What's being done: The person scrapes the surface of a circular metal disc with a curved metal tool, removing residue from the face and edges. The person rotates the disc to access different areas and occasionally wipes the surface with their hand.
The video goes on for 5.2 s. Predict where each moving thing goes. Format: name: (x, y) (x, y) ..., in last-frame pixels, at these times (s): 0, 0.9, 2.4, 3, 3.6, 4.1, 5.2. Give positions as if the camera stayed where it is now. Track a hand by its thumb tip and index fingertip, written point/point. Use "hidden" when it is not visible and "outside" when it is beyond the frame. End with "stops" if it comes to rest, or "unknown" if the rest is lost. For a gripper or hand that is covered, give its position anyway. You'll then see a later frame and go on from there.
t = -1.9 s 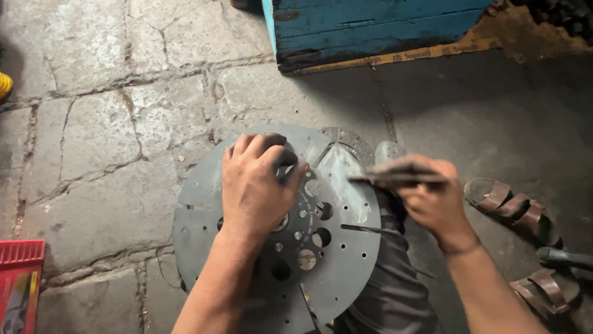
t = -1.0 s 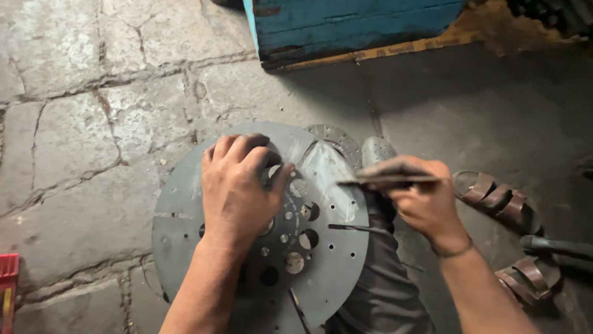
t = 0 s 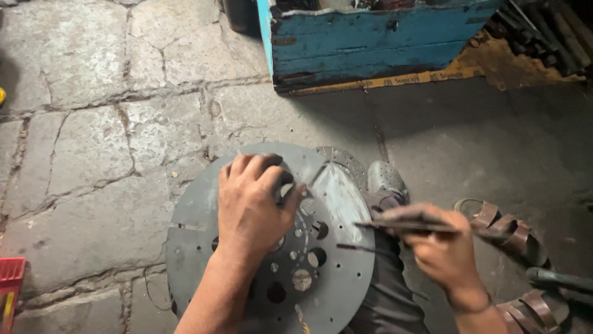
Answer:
curved flat metal scraper: (406, 225) (392, 197) (243, 107) (253, 114) (252, 108) (259, 110) (230, 125)
left hand: (301, 188)/(286, 179) (300, 188)/(285, 179) (241, 155)/(232, 152) (245, 157)/(235, 158) (245, 153)/(235, 154) (246, 153)/(239, 153) (218, 150)/(223, 164)
right hand: (402, 230)/(386, 214) (389, 206)/(377, 194) (307, 178)/(339, 124) (299, 200)/(325, 141) (309, 255)/(322, 186) (419, 161)/(423, 129) (253, 247)/(250, 167)

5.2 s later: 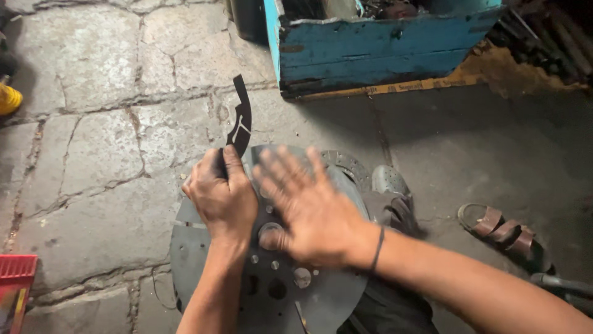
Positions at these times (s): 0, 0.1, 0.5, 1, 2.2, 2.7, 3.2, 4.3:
right hand: (262, 242)/(260, 165) (262, 253)/(254, 174) (266, 203)/(271, 135) (288, 143)/(307, 83) (285, 238)/(291, 171) (292, 235)/(305, 170) (302, 224)/(309, 165) (307, 279)/(323, 225)

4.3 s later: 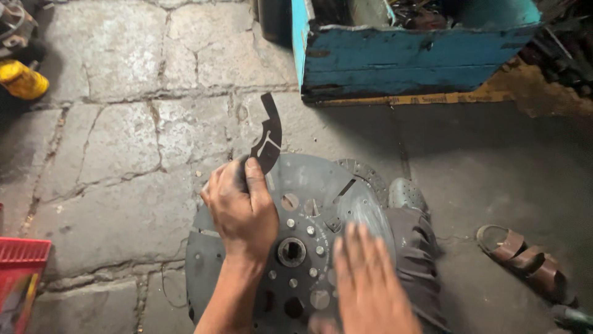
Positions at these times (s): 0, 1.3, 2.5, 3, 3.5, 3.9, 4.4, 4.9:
left hand: (252, 163)/(255, 164) (247, 164)/(248, 168) (251, 160)/(251, 173) (248, 158)/(248, 168) (250, 156)/(250, 170) (250, 159)/(250, 171) (250, 164)/(249, 175) (250, 162)/(250, 178)

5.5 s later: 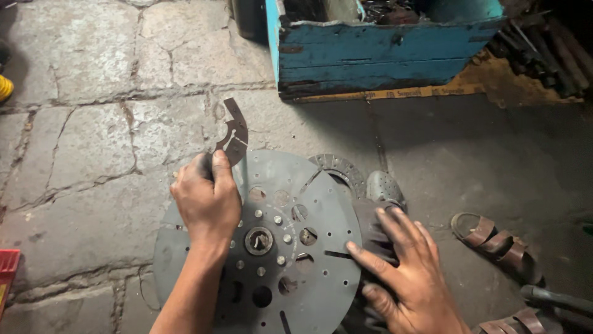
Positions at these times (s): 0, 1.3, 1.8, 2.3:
curved flat metal scraper: (237, 140) (239, 122) (302, 196) (326, 211)
left hand: (218, 152)/(219, 169) (203, 155)/(220, 168) (225, 172)/(238, 194) (295, 211)/(298, 215)
right hand: (365, 281)/(351, 240) (442, 200)/(382, 200) (376, 232)/(355, 206) (345, 219)/(333, 199)

